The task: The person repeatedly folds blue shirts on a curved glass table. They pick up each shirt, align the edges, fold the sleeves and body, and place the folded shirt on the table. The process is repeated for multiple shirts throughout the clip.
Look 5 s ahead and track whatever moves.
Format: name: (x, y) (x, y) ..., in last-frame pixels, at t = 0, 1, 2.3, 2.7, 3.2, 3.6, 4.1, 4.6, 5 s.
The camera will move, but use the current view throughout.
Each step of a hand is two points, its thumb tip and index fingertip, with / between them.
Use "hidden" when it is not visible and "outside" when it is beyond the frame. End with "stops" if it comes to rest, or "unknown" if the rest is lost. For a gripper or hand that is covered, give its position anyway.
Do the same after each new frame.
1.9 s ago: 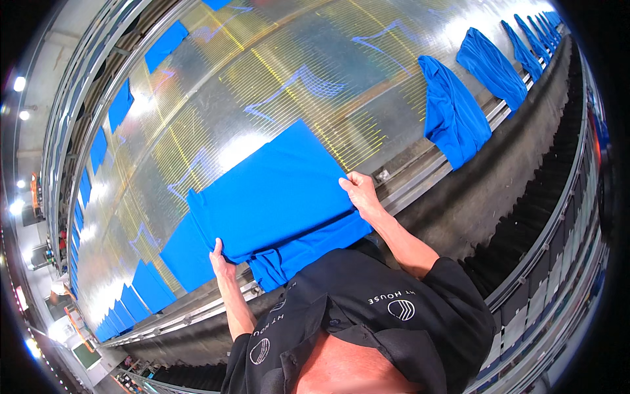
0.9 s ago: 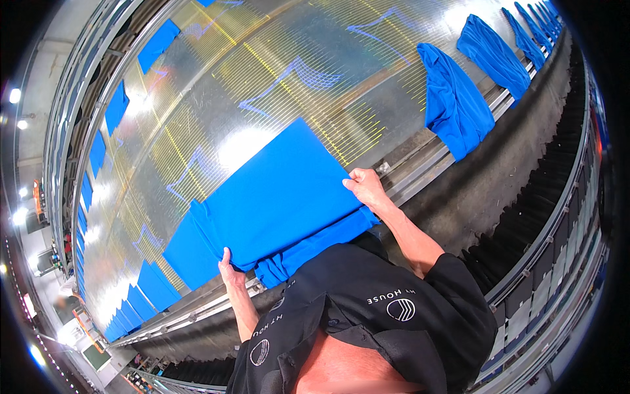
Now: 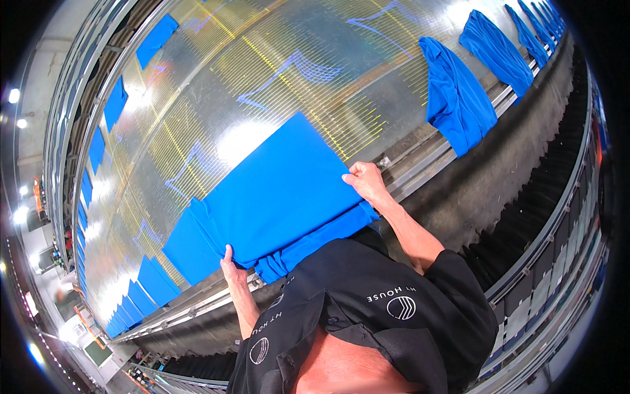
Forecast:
blue shirt: (283, 197) (285, 200) (285, 197) (287, 197) (282, 194) (282, 203) (271, 212) (274, 197) (264, 200)
left hand: (228, 244)/(229, 239) (295, 180)/(271, 159) (311, 176)/(297, 151) (280, 167)/(258, 152) (251, 294)/(236, 301) (288, 265)/(284, 259) (241, 263)/(238, 257) (239, 248)/(232, 252) (237, 244)/(236, 243)
right hand: (343, 177)/(349, 177) (344, 179)/(354, 178) (360, 174)/(368, 170) (378, 210)/(382, 208) (365, 213)/(361, 205) (362, 236)/(360, 237) (325, 211)/(321, 195) (332, 212)/(341, 197) (315, 241)/(306, 222)

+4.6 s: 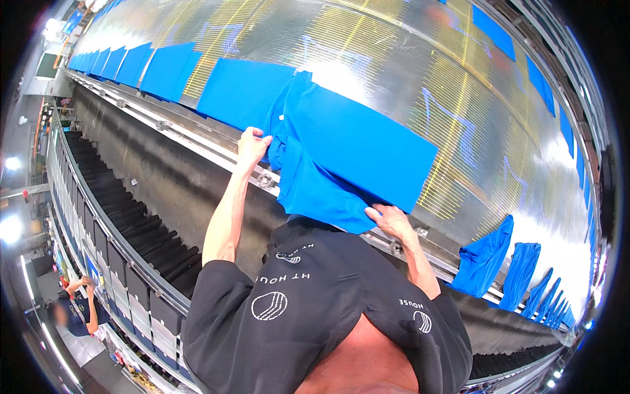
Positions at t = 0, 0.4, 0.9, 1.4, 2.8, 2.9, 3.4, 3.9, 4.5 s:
blue shirt: (346, 153) (345, 145) (339, 138) (346, 137) (348, 149) (346, 148) (357, 148) stops
left hand: (270, 139)/(259, 134) (273, 136)/(271, 134) (280, 127)/(278, 125) (292, 125)/(291, 123) (309, 152)/(304, 143) (312, 153)/(305, 144) (340, 171)/(338, 167) (342, 173)/(337, 169) (351, 185)/(346, 187)
right hand: (365, 212)/(374, 212) (340, 214)/(349, 195) (329, 153)/(337, 143) (314, 185)/(314, 170) (295, 103)/(301, 97) (298, 103)/(300, 98) (366, 103)/(368, 104) (343, 94)/(346, 93) (381, 92)/(381, 90)

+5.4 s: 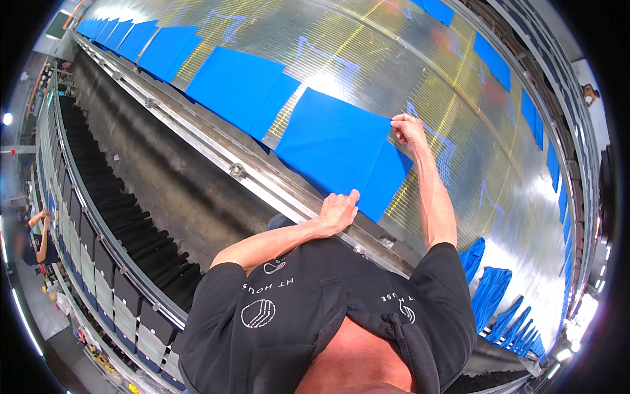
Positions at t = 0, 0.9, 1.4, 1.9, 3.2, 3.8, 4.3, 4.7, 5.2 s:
blue shirt: (340, 151) (343, 154) (340, 153) (348, 152) stops
left hand: (356, 209)/(354, 199) (359, 216)/(363, 205) (365, 222)/(370, 205) (343, 164)/(343, 141) (278, 143)/(268, 131) (273, 142)/(269, 143) (303, 133)/(303, 111) (311, 123)/(310, 99) (363, 197)/(380, 176)
right hand: (392, 123)/(392, 122) (398, 133)/(397, 132) (395, 133)/(404, 122) (354, 156)/(377, 135) (360, 221)/(359, 219) (353, 212)/(353, 211) (361, 212)/(360, 210) (360, 213)/(357, 213) (362, 216)/(360, 218)

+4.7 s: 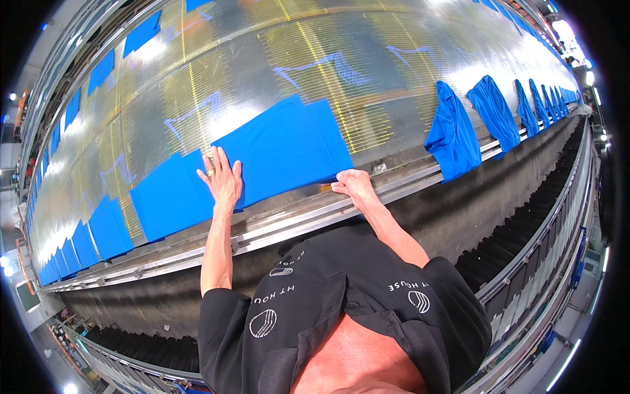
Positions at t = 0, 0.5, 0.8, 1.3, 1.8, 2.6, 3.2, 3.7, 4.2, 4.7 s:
blue shirt: (282, 150) (278, 150) (282, 147) (317, 133) stops
blue shirt: (452, 136) (452, 136) (452, 136) (452, 136) (455, 131) (520, 156) (434, 123) (442, 126) (439, 135) (453, 124)
left hand: (237, 163)/(218, 150) (325, 163)/(318, 136) (333, 187)/(336, 160) (386, 150)/(383, 143) (423, 138)/(424, 134) (410, 152)/(403, 151) (368, 148)/(347, 158) (386, 134)/(377, 139) (377, 147)/(371, 151) (346, 117)/(337, 114)
right hand: (337, 174)/(336, 176) (341, 174)/(343, 177) (346, 177)/(350, 173) (454, 139)/(457, 136) (441, 126)/(442, 127) (535, 136)/(532, 135) (462, 131)/(465, 131) (461, 125)/(454, 126) (464, 132)/(459, 129) (473, 107)/(472, 108)

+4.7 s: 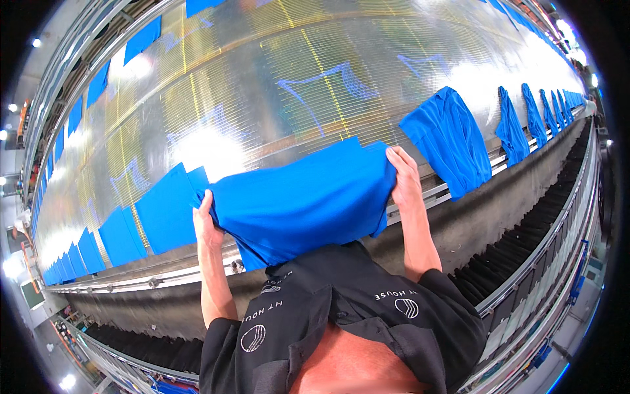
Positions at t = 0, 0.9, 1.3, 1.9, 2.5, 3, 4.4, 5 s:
blue shirt: (303, 202) (286, 186) (286, 189) (286, 191) (283, 192) (288, 189) stops
left hand: (208, 190)/(209, 182) (201, 192)/(201, 189) (201, 198)/(200, 194) (203, 202)/(201, 198) (204, 205)/(189, 204) (323, 177)/(308, 148) (338, 151)/(324, 124) (336, 143)/(328, 119)
right hand: (388, 150)/(386, 152) (347, 176)/(347, 182) (352, 192)/(356, 196) (354, 195)/(358, 201) (350, 195)/(355, 198) (350, 195)/(354, 198) (353, 194)/(358, 200) (353, 195)/(359, 201)

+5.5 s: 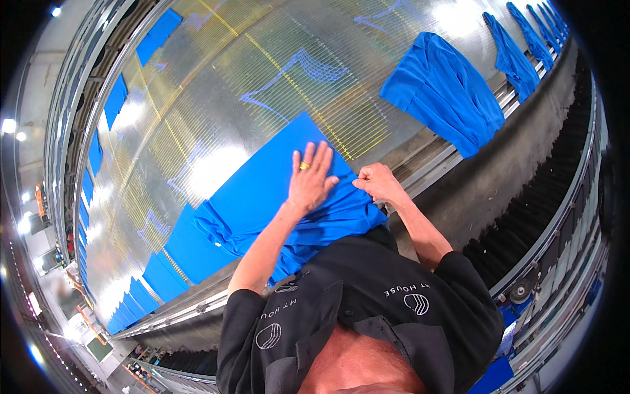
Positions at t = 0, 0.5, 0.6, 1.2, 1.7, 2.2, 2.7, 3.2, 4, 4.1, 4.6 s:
left hand: (335, 178)/(328, 149) (305, 154)/(294, 126) (301, 149)/(288, 123) (314, 146)/(303, 120) (344, 170)/(327, 143) (332, 148)/(312, 125) (284, 248)/(272, 245) (289, 263)/(287, 259) (292, 245)/(277, 239) (288, 238)/(277, 237) (305, 239)/(289, 230)
right hand: (355, 183)/(363, 187) (356, 181)/(363, 185) (356, 181)/(363, 185) (356, 183)/(362, 182) (355, 186)/(359, 185) (354, 185)/(360, 185) (383, 180)/(387, 180) (362, 220)/(359, 213) (340, 218)/(347, 200) (335, 205)/(356, 196) (346, 234)/(332, 212)

